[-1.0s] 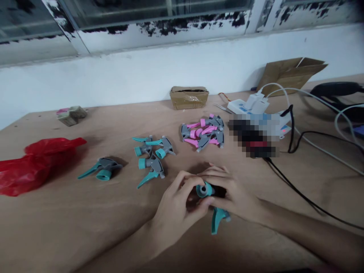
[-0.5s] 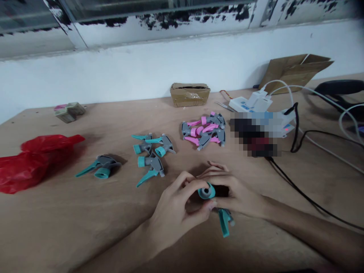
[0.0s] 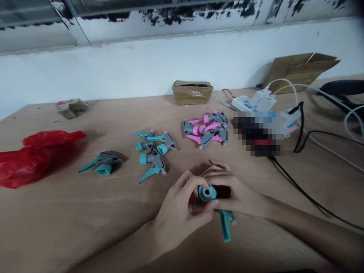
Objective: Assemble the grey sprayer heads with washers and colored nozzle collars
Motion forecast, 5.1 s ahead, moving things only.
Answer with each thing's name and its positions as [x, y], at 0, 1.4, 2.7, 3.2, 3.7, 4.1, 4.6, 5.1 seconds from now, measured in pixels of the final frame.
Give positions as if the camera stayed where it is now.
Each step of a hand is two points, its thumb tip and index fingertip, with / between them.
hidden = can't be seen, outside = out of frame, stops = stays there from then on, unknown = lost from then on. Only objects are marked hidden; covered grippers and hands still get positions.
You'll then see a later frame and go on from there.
grey sprayer head with teal trigger and collar: [219, 208] [224, 196] [223, 206] [223, 207] [223, 210] [222, 209] [222, 207] [221, 205]
left hand: [212, 203]/[210, 195] [199, 185]/[199, 192] [208, 196]/[207, 193] [206, 192]/[205, 192] [202, 199]/[204, 198] [202, 197]/[204, 200] [203, 195]/[207, 194] [206, 196]/[212, 194]
right hand: [206, 207]/[200, 197] [209, 207]/[202, 187] [204, 212]/[209, 194] [204, 213]/[206, 191] [205, 216]/[205, 195] [204, 211]/[204, 194] [203, 212]/[202, 193] [204, 214]/[199, 191]

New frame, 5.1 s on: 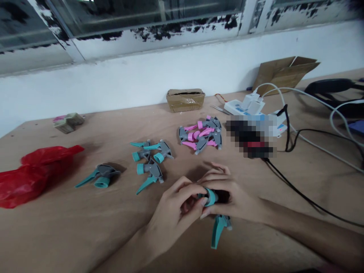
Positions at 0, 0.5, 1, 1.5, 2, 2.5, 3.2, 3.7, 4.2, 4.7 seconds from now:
grey sprayer head with teal trigger and collar: [220, 211] [219, 211] [220, 213] [221, 211] [218, 203] [212, 198] [153, 159] stops
grey sprayer head with teal trigger and collar: [104, 174] [104, 174] [104, 174] [104, 174] [104, 174] [104, 174] [108, 171] [96, 177] [205, 187] [215, 186]
left hand: [203, 202]/[209, 200] [197, 202]/[206, 200] [205, 205]/[208, 203] [202, 202]/[200, 203] [212, 205]/[204, 189] [209, 199]/[207, 188] [116, 167]/[116, 162] [99, 184]/[94, 178] [211, 200]/[204, 191] [211, 204]/[216, 190]
right hand: [203, 221]/[196, 197] [205, 221]/[198, 200] [204, 223]/[201, 203] [203, 225]/[205, 205] [204, 208]/[202, 193] [204, 211]/[200, 188] [211, 180]/[205, 173] [211, 183]/[206, 179] [210, 201]/[203, 186] [207, 195]/[210, 183]

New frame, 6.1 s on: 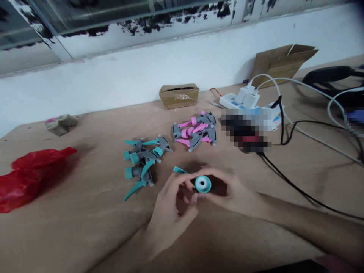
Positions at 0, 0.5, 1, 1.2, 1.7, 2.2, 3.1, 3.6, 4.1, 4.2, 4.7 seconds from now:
grey sprayer head with teal trigger and collar: [201, 181] [199, 184] [204, 186] [204, 186] [204, 184] [199, 183] [193, 175] [187, 176] [187, 180] stops
small white washer: [202, 184] [200, 187] [203, 190] [203, 189] [203, 186] [199, 185] [193, 178] [190, 176] [193, 181] stops
left hand: [192, 196]/[198, 179] [196, 191]/[200, 180] [199, 191]/[203, 186] [197, 190]/[202, 187] [199, 189]/[202, 183] [196, 188]/[198, 180] [192, 183]/[191, 171] [193, 183]/[191, 176] [190, 185]/[191, 181] [190, 185]/[191, 182] [193, 186]/[192, 182]
right hand: [202, 194]/[194, 180] [202, 187]/[192, 183] [202, 183]/[194, 181] [200, 182]/[195, 182] [201, 180]/[195, 172] [199, 179]/[194, 173] [197, 174]/[191, 166] [200, 178]/[197, 173] [201, 180]/[194, 182] stops

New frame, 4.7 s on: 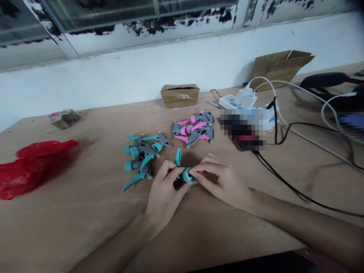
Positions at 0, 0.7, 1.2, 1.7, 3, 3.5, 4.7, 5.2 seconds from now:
small white washer: [191, 175] [190, 174] [190, 173] [190, 174] [195, 182] [186, 175] [194, 180] [189, 175]
left hand: [189, 180]/[189, 176] [192, 179]/[189, 174] [190, 178]/[190, 173] [189, 179]/[188, 176] [192, 181]/[194, 175] [185, 176]/[186, 174] [190, 178]/[192, 174] [190, 178]/[192, 167]
right hand: [197, 174]/[191, 177] [198, 173]/[193, 176] [198, 171]/[193, 175] [198, 173]/[191, 176] [194, 179]/[183, 166] [185, 173]/[177, 165] [195, 174]/[185, 162] [191, 172]/[184, 160]

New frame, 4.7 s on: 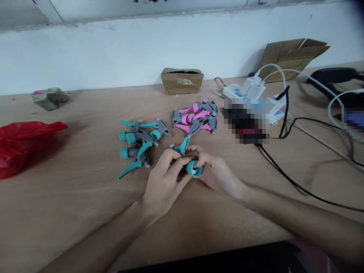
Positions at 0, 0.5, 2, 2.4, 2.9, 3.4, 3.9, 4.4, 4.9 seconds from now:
grey sprayer head with teal trigger and collar: [190, 162] [186, 157] [190, 157] [193, 154] [192, 161] [192, 161] [193, 158] [193, 157] [199, 147]
small white washer: [195, 170] [189, 165] hidden hidden [193, 165] [194, 166] [197, 162] [195, 162] hidden
left hand: [190, 168]/[192, 164] [190, 168]/[193, 157] [186, 172]/[194, 163] [188, 169]/[193, 158] [188, 170]/[192, 159] [197, 176]/[195, 163] [197, 173]/[199, 163] stops
right hand: [195, 164]/[185, 152] [192, 162]/[185, 149] [184, 169]/[183, 155] [186, 161]/[185, 152] [194, 149]/[187, 165] [191, 145]/[185, 162] [188, 143]/[179, 163] [190, 143]/[185, 157] [196, 140]/[192, 143]

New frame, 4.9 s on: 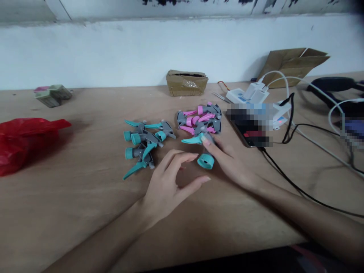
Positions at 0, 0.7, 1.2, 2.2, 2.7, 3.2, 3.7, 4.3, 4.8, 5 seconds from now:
grey sprayer head with teal trigger and collar: [206, 149] [204, 147] [218, 137] [204, 151] [200, 148] [196, 151] [195, 152] [197, 151] stops
left hand: [202, 176]/[198, 160] [176, 164]/[187, 166] [187, 168]/[190, 168] [192, 167]/[196, 160] [187, 164]/[193, 157] [180, 157]/[187, 157] [180, 156]/[187, 158] [181, 157]/[188, 158] [186, 160]/[187, 158] [187, 160]/[188, 162]
right hand: [204, 142]/[199, 145] [193, 154]/[200, 153] [214, 130]/[210, 139] [206, 138]/[195, 146] [207, 138]/[193, 141] [203, 140]/[191, 147] [201, 140]/[193, 147] [202, 139]/[194, 147] stops

